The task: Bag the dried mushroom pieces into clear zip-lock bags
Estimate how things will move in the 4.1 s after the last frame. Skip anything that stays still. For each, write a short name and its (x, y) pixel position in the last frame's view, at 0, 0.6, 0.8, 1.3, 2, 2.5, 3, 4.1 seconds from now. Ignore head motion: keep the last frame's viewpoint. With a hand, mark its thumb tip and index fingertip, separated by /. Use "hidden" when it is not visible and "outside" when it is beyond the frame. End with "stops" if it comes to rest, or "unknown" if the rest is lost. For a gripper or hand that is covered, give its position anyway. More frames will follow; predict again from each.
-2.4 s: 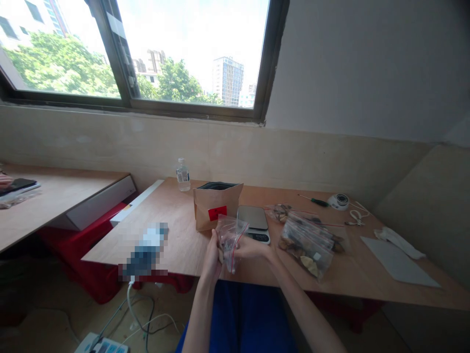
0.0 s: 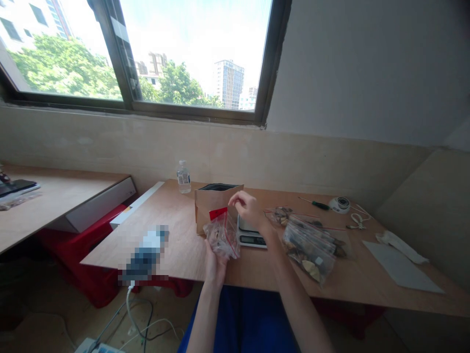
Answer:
thin dried mushroom piece: hidden hidden hidden (230, 241) (234, 179) hidden hidden hidden
right hand: (236, 202)/(228, 205) (223, 254)/(218, 250) (226, 261)/(221, 261) (231, 248)/(224, 251) (232, 185)/(231, 181) (230, 192)/(224, 186) (229, 246)/(220, 248) unknown

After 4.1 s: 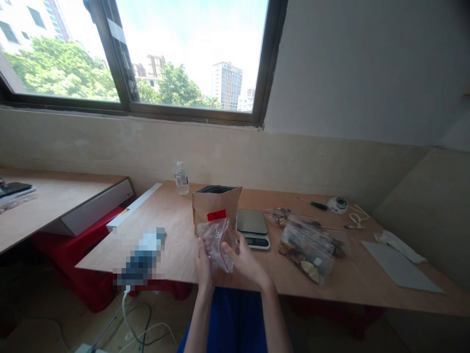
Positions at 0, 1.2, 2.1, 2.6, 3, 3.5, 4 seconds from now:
clear zip-lock bag with red seal: (217, 243) (215, 254) (218, 264) stops
clear zip-lock bag of dried mushrooms: (306, 252) (309, 244) (313, 253) (313, 262) (310, 264) (243, 254) (241, 256)
left hand: (202, 240)/(209, 236) (209, 242)/(200, 231) (265, 257)/(273, 256) (266, 260)/(272, 261) (277, 265)/(283, 269) (243, 243)/(248, 245) (241, 244)/(246, 250)

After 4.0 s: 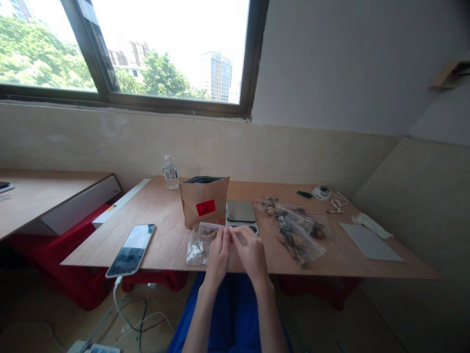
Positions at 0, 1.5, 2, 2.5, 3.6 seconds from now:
clear zip-lock bag of dried mushrooms: (223, 237) (248, 227) (210, 222) (208, 226) (200, 223)
left hand: (227, 230)/(233, 236) (221, 231)/(232, 231) (200, 228)/(206, 222) (202, 229)/(204, 225) (192, 232)/(198, 225)
right hand: (232, 232)/(227, 233) (274, 220)/(271, 224) (225, 215)/(220, 213) unknown

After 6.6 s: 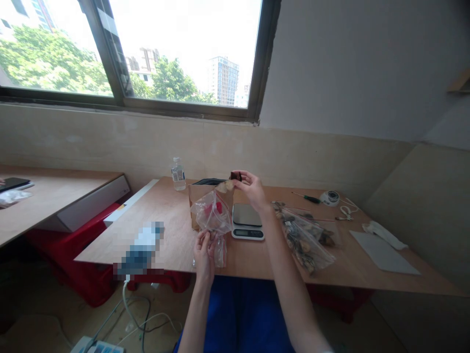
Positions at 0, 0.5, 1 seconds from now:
brown and tan dried mushroom pieces: (231, 180) (216, 181) hidden
right hand: (232, 181)/(232, 173) (214, 183)/(208, 179) (234, 188)/(224, 183)

